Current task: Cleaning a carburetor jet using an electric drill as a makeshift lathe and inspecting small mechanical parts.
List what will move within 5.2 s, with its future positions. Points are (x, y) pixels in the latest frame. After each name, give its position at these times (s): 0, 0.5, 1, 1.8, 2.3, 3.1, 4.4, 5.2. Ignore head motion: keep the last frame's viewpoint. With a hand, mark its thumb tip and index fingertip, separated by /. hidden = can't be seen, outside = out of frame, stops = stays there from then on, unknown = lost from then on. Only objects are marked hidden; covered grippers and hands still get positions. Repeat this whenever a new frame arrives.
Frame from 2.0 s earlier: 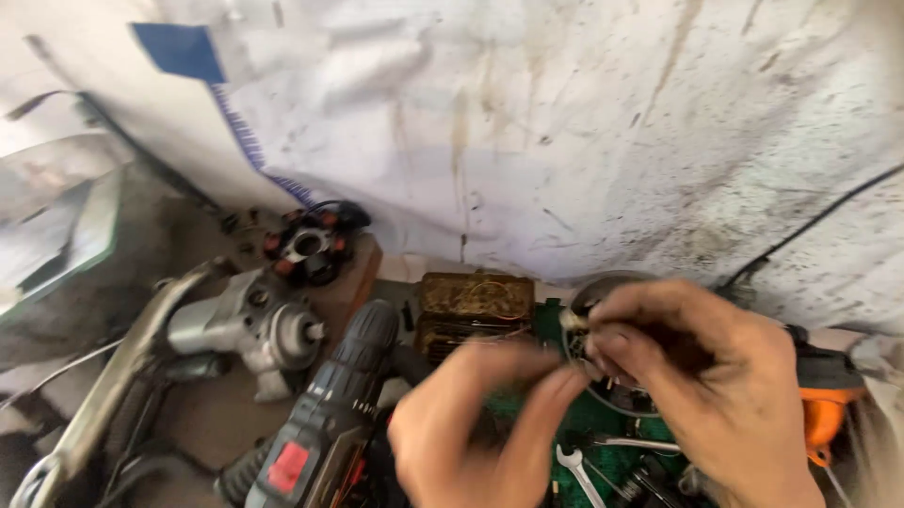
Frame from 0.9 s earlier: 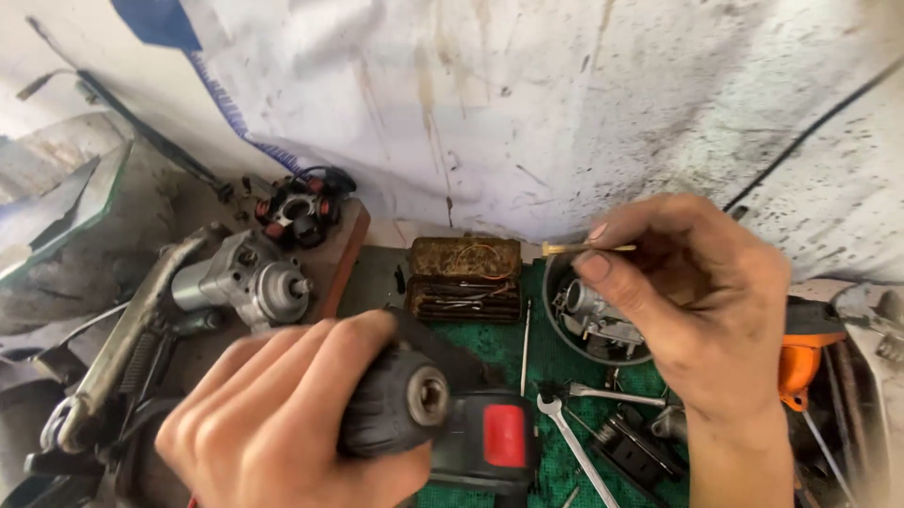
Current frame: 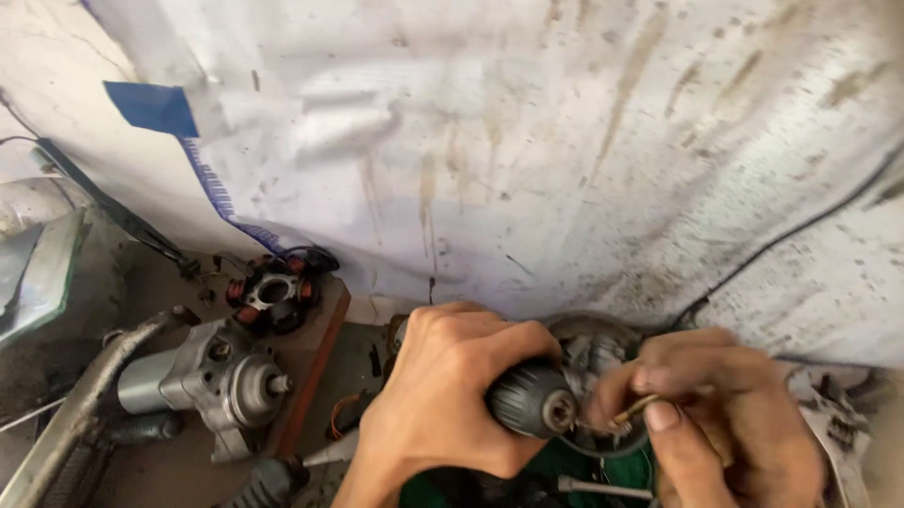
cordless drill: (523, 399) (531, 390) (531, 413) (524, 411) (524, 418) (513, 416) (514, 401) (541, 402)
brass carburetor jet: (631, 411) hidden hidden hidden hidden hidden hidden (645, 386)
left hand: (540, 421)/(545, 368) (542, 427)/(551, 330) (549, 470)/(572, 326) (546, 454)/(569, 321) (532, 458)/(565, 323) (543, 460)/(571, 322) (546, 435)/(571, 304) (562, 447)/(581, 353)
right hand: (663, 401)/(662, 386) (537, 441)/(580, 356) (583, 479)/(620, 415) (546, 490)/(570, 370) (549, 478)/(572, 384) (577, 447)/(604, 377) (544, 440)/(663, 324) (533, 464)/(649, 296)

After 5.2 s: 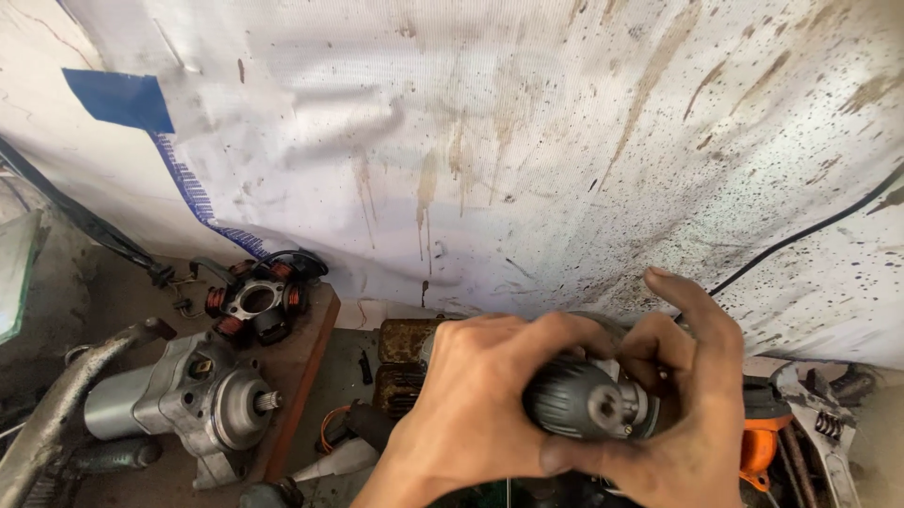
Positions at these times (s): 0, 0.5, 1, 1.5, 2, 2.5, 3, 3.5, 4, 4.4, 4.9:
cordless drill: (562, 398) (548, 382) (555, 388) (556, 386) (564, 385) (564, 387) (553, 393) (575, 409) (564, 405) (574, 414) (565, 398)
brass carburetor jet: (662, 374) (672, 361) (672, 403) (650, 405) (648, 412) (655, 380) (659, 388) (664, 396) (668, 405) (687, 407) (713, 410)
left hand: (580, 440)/(598, 343) (567, 408)/(575, 319) (564, 407)/(572, 330) (552, 405)/(559, 332) (557, 406)/(551, 329) (553, 407)/(542, 328) (575, 424)/(569, 333) (589, 451)/(579, 332) (581, 438)/(559, 338) (594, 426)/(589, 329) (580, 429)/(578, 333)
right hand: (548, 460)/(662, 280) (659, 356)/(645, 316) (694, 397)/(653, 359) (649, 412)/(692, 383) (659, 423)/(675, 392) (551, 430)/(628, 335) (627, 387)/(640, 344) (544, 456)/(596, 365) (559, 452)/(632, 363) (593, 460)/(600, 370) (568, 448)/(614, 356)

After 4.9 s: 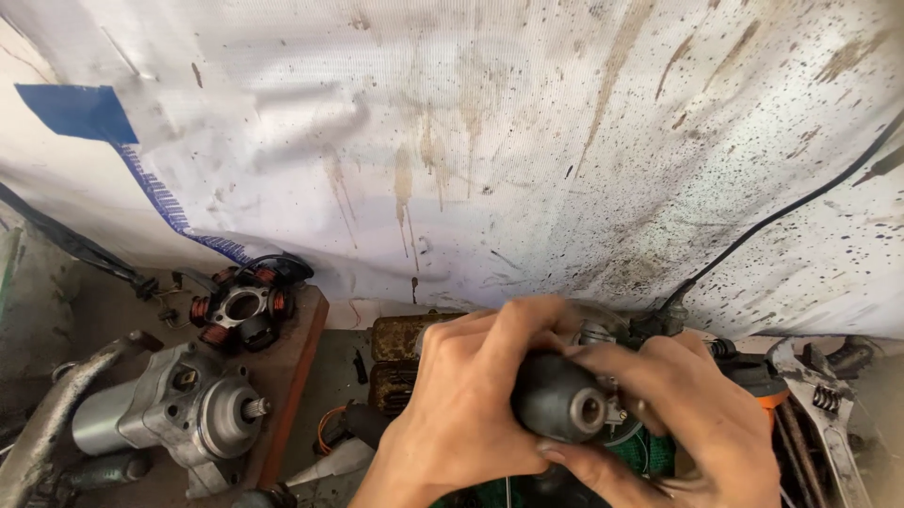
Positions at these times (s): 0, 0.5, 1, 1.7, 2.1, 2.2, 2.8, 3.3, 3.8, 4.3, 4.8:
cordless drill: (551, 397) (542, 411) (549, 386) (561, 389) (544, 392) (545, 392) (546, 395) (543, 395) (526, 412) (526, 405) (509, 423)
brass carburetor jet: (700, 402) (728, 404) (668, 431) (629, 408) (607, 409) (609, 410) (609, 413) (608, 414) (568, 453) (574, 444) (544, 478)
left hand: (567, 428)/(559, 330) (571, 438)/(549, 358) (561, 402)/(552, 326) (573, 408)/(548, 334) (559, 414)/(570, 346) (560, 410)/(568, 344) (561, 419)/(575, 347) (562, 420)/(574, 352) (550, 449)/(576, 312) (567, 452)/(557, 317) (545, 476)/(553, 339)
right hand: (556, 447)/(597, 352) (699, 404)/(678, 390) (665, 425)/(660, 403) (627, 405)/(627, 375) (621, 415)/(636, 393) (621, 414)/(647, 383) (615, 413)/(650, 391) (604, 437)/(643, 376) (540, 461)/(549, 360) (527, 442)/(557, 343) (540, 454)/(554, 371)

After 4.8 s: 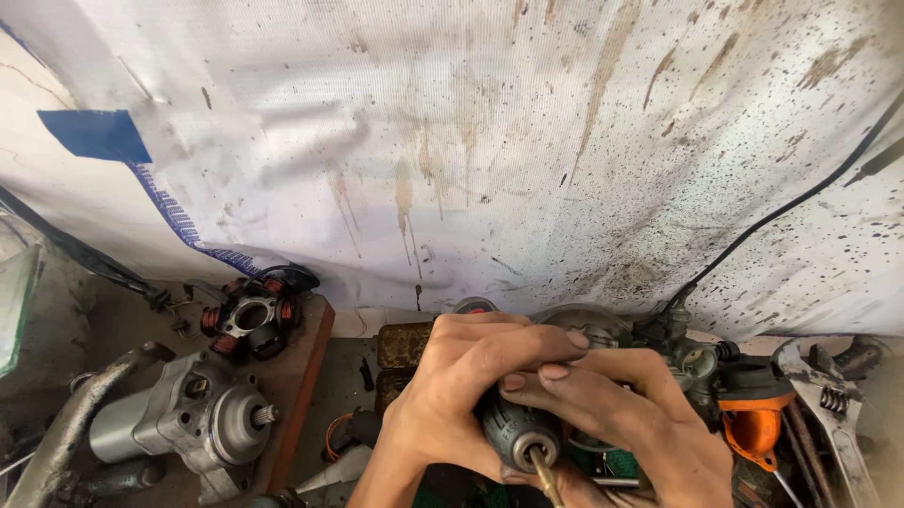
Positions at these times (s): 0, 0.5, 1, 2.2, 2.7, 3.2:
cordless drill: (511, 423) (514, 420) (537, 385) (518, 429) outside outside
brass carburetor jet: (547, 477) (546, 469) (592, 399) (523, 410) (675, 496) (679, 412)
left hand: (548, 476)/(554, 341) (539, 484)/(573, 326) (573, 442)/(585, 276) (595, 425)/(568, 390) outside (804, 492)/(758, 478)
right hand: (543, 454)/(556, 372) (532, 463)/(565, 358) (535, 432)/(579, 321) (635, 420)/(652, 396) unknown

